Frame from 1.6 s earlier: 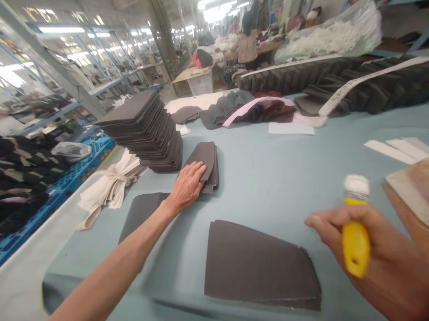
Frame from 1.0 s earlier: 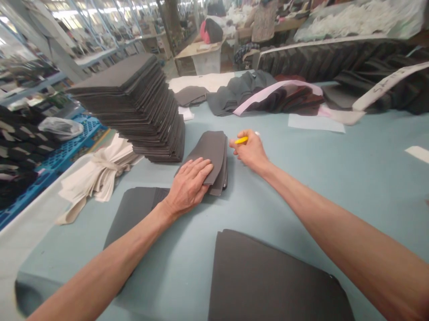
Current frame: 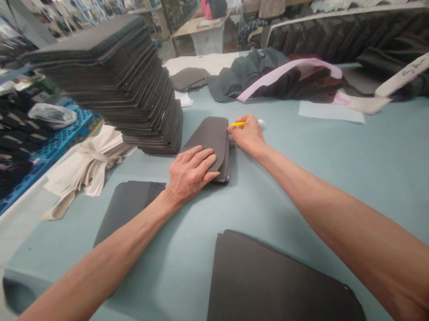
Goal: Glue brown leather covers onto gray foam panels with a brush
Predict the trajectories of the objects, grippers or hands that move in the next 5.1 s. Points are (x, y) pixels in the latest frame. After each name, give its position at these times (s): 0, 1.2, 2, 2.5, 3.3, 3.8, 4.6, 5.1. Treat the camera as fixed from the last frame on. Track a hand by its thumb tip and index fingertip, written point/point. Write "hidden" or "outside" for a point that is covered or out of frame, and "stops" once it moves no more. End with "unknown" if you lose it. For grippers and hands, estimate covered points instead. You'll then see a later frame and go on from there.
yellow-handled glue brush: (245, 124) (234, 139) (243, 113) (216, 107) (239, 104) (229, 131) stops
left hand: (218, 175)/(217, 157) (167, 155)/(185, 148) (213, 185)/(203, 144) (218, 182)/(210, 141) (215, 184)/(199, 140) (214, 182)/(195, 140) (216, 184)/(196, 136) (218, 181)/(199, 131)
right hand: (229, 128)/(235, 122) (218, 137)/(226, 134) (227, 115)/(234, 113) (208, 116)/(208, 111) (223, 107)/(228, 106) (211, 139)/(219, 131) stops

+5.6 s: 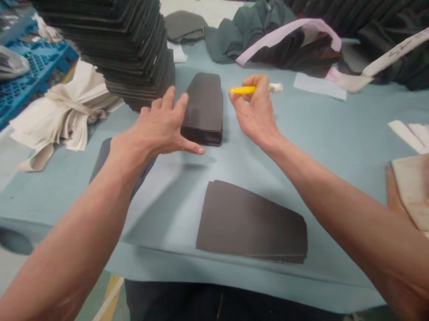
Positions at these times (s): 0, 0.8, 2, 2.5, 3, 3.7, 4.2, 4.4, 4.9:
yellow-handled glue brush: (254, 89) (326, 225) (333, 239) (335, 240) (338, 240) (341, 244) (344, 245) (344, 245) (347, 250)
thin stack of brown tapered panels: (249, 223) (246, 217) (251, 218) (252, 216) (252, 214) (255, 212) stops
left hand: (208, 155)/(188, 98) (215, 196)/(219, 174) (183, 185)/(214, 172) (227, 262)/(208, 198) (229, 255)/(209, 195) (228, 244)/(211, 201) (228, 244)/(210, 199) (228, 242)/(211, 199) (219, 238)/(210, 201)
right hand: (228, 91)/(241, 87) (306, 219)/(307, 214) (304, 233)/(316, 225) (309, 233)/(318, 226) (316, 232)/(320, 227) (328, 237)/(324, 226) (334, 239)/(327, 225) (335, 238)/(328, 225) (338, 242)/(333, 230)

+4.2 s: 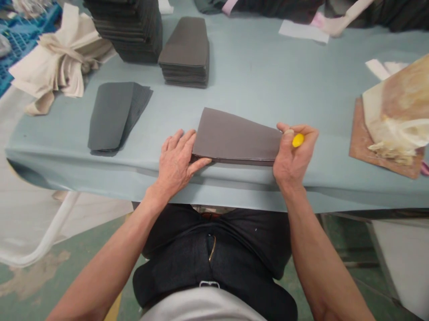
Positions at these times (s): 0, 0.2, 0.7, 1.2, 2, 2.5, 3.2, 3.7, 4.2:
yellow-handled glue brush: (299, 139) (298, 140) (300, 140) (302, 138) (300, 123) (270, 117) (271, 118) (271, 120) (273, 124)
left hand: (210, 160)/(197, 134) (211, 159)/(198, 135) (203, 155)/(197, 138) (205, 154)/(199, 136) (213, 158)/(198, 135) (212, 155)/(200, 133) (256, 182)/(256, 177) (260, 181)/(257, 175) (265, 176)/(256, 177)
right hand: (290, 131)/(289, 132) (291, 130)/(290, 131) (291, 131)/(292, 131) (292, 131)/(291, 132) (276, 122)/(285, 122) (248, 121)/(257, 119) (252, 123)/(259, 119) (254, 126)/(260, 122) (256, 128)/(261, 127)

